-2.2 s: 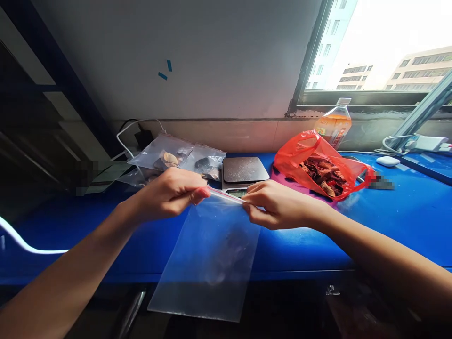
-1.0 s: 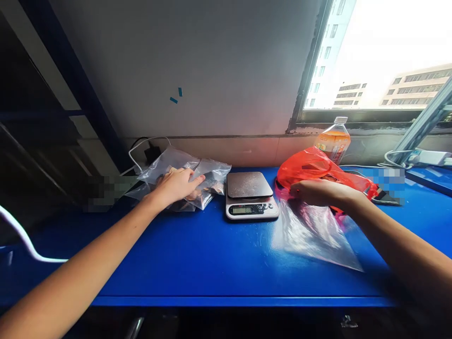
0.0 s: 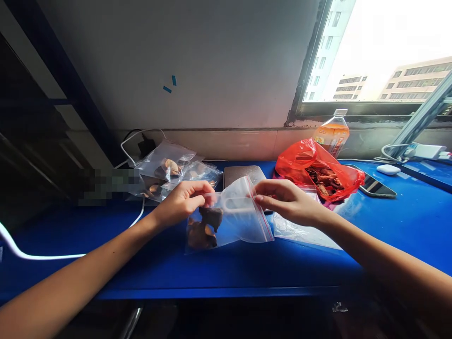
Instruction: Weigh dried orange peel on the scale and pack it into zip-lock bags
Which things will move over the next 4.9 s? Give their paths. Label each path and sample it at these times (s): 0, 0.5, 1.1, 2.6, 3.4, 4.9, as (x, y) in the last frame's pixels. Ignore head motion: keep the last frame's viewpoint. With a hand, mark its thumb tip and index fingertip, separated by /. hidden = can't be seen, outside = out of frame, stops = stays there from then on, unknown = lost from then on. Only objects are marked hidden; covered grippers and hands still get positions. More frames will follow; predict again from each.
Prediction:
zip-lock bag for dark orange peel: (227, 215) (235, 244) (232, 264) (209, 248) (205, 248) (185, 266)
left hand: (211, 200)/(210, 208) (235, 226)/(242, 220) (238, 241)/(239, 250) (231, 221)/(228, 227) (228, 219)/(231, 224) (222, 217)/(220, 206)
right hand: (251, 201)/(253, 206) (249, 226)/(266, 234) (245, 242)/(260, 252) (244, 218)/(244, 221) (247, 265)/(237, 238) (244, 247)/(247, 253)

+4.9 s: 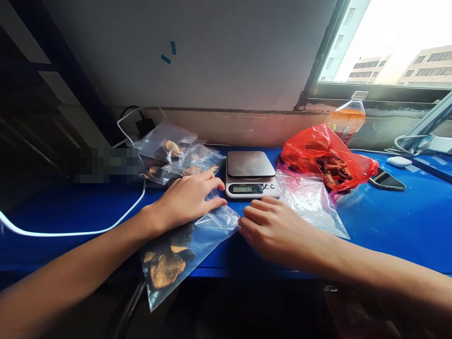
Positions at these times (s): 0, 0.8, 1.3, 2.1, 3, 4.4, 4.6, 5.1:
zip-lock bag for dark orange peel: (187, 247) (186, 243) (187, 243) (190, 249) (186, 247) (260, 243) (266, 238) (196, 165)
left hand: (225, 201)/(222, 191) (221, 198)/(217, 189) (227, 192)/(219, 194) (233, 195)/(225, 201) (229, 185)/(221, 196) (223, 206)/(213, 208) (219, 209)/(219, 213) (160, 132)/(159, 125)
right hand: (247, 231)/(249, 237) (242, 236)/(247, 238) (242, 222)/(239, 213) (237, 232)/(234, 217) (236, 259)/(228, 235) (266, 177)/(271, 181) (267, 172)/(271, 173) (235, 221)/(225, 221)

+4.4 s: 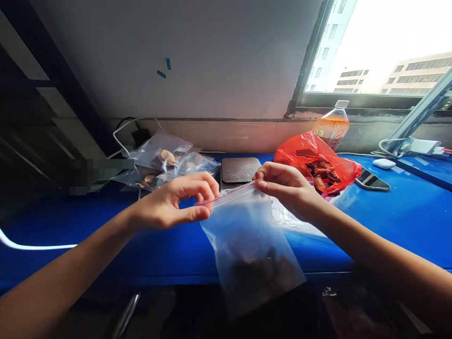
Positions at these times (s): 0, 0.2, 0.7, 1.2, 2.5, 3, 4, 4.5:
zip-lock bag for dark orange peel: (251, 247) (257, 242) (188, 175) (221, 160) (375, 146) (346, 143) (345, 144) (353, 143)
left hand: (215, 212)/(207, 214) (212, 215)/(211, 219) (154, 146)/(153, 139) (180, 173)/(176, 172) (210, 191)/(212, 190) (210, 194)/(213, 193) (210, 196)/(215, 195) (211, 198)/(215, 197)
right hand: (254, 183)/(261, 187) (256, 178)/(261, 179) (226, 227)/(219, 227) (253, 174)/(247, 164) (379, 158)/(383, 146) (356, 140)/(362, 147) (373, 121)/(369, 129) (385, 122)/(386, 121)

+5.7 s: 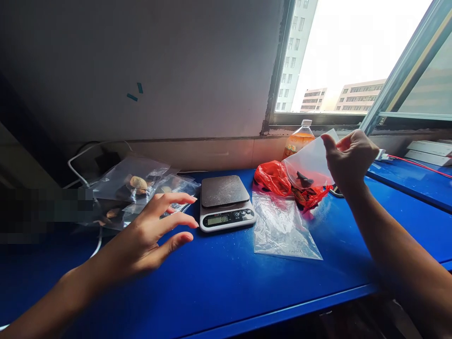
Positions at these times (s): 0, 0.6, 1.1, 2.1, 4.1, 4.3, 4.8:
zip-lock bag for dark orange peel: (309, 162) (308, 159) (315, 148) (216, 258) (215, 324) (213, 330) (200, 321)
left hand: (187, 234)/(194, 230) (188, 231)/(195, 229) (187, 234)/(195, 230) (193, 217)/(194, 230) (198, 239)/(182, 266) (199, 239)/(183, 265) (194, 228)/(186, 248)
right hand: (324, 136)/(345, 150) (327, 140)/(328, 141) (351, 129)/(350, 133) (259, 191)/(257, 217) unknown

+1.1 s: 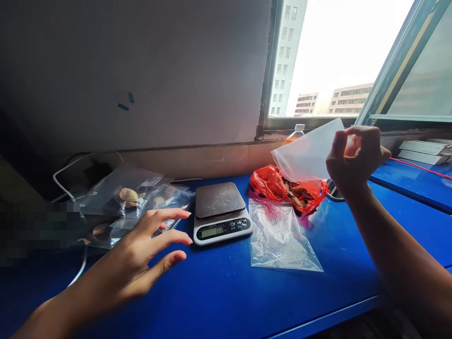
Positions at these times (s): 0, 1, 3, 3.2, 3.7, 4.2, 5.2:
zip-lock bag for dark orange peel: (309, 153) (210, 278) outside outside outside outside outside
left hand: (179, 251)/(188, 245) (184, 233)/(187, 246) (189, 258)/(172, 289) (190, 258)/(174, 287) (185, 246)/(178, 267) (180, 260)/(185, 274) (217, 289)/(202, 296)
right hand: (344, 134)/(344, 137) (253, 203)/(252, 230) unknown

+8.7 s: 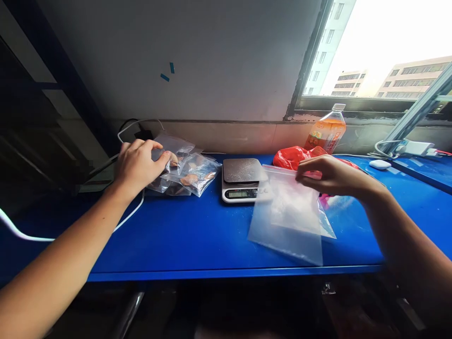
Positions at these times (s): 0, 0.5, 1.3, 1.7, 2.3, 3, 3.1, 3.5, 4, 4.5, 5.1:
zip-lock bag for dark orange peel: (288, 215) (301, 208) (302, 208) (302, 207) (299, 203) stops
zip-lock bag with pale peel pieces: (169, 153) (169, 148) (216, 158) (218, 163) (224, 194) (226, 200) (225, 201) (224, 210) (226, 221) (222, 225) (207, 236)
left hand: (168, 154)/(163, 151) (163, 150)/(159, 136) (199, 172)/(206, 159) (198, 179)/(214, 168) (199, 191)/(221, 172) (228, 209)/(237, 195) (228, 210)/(238, 199) (228, 213)/(240, 205) (230, 212)/(234, 215) (227, 205)/(229, 213) (224, 208)/(237, 195)
right hand: (298, 180)/(299, 187) (304, 185)/(307, 189) (287, 201)/(298, 199) unknown

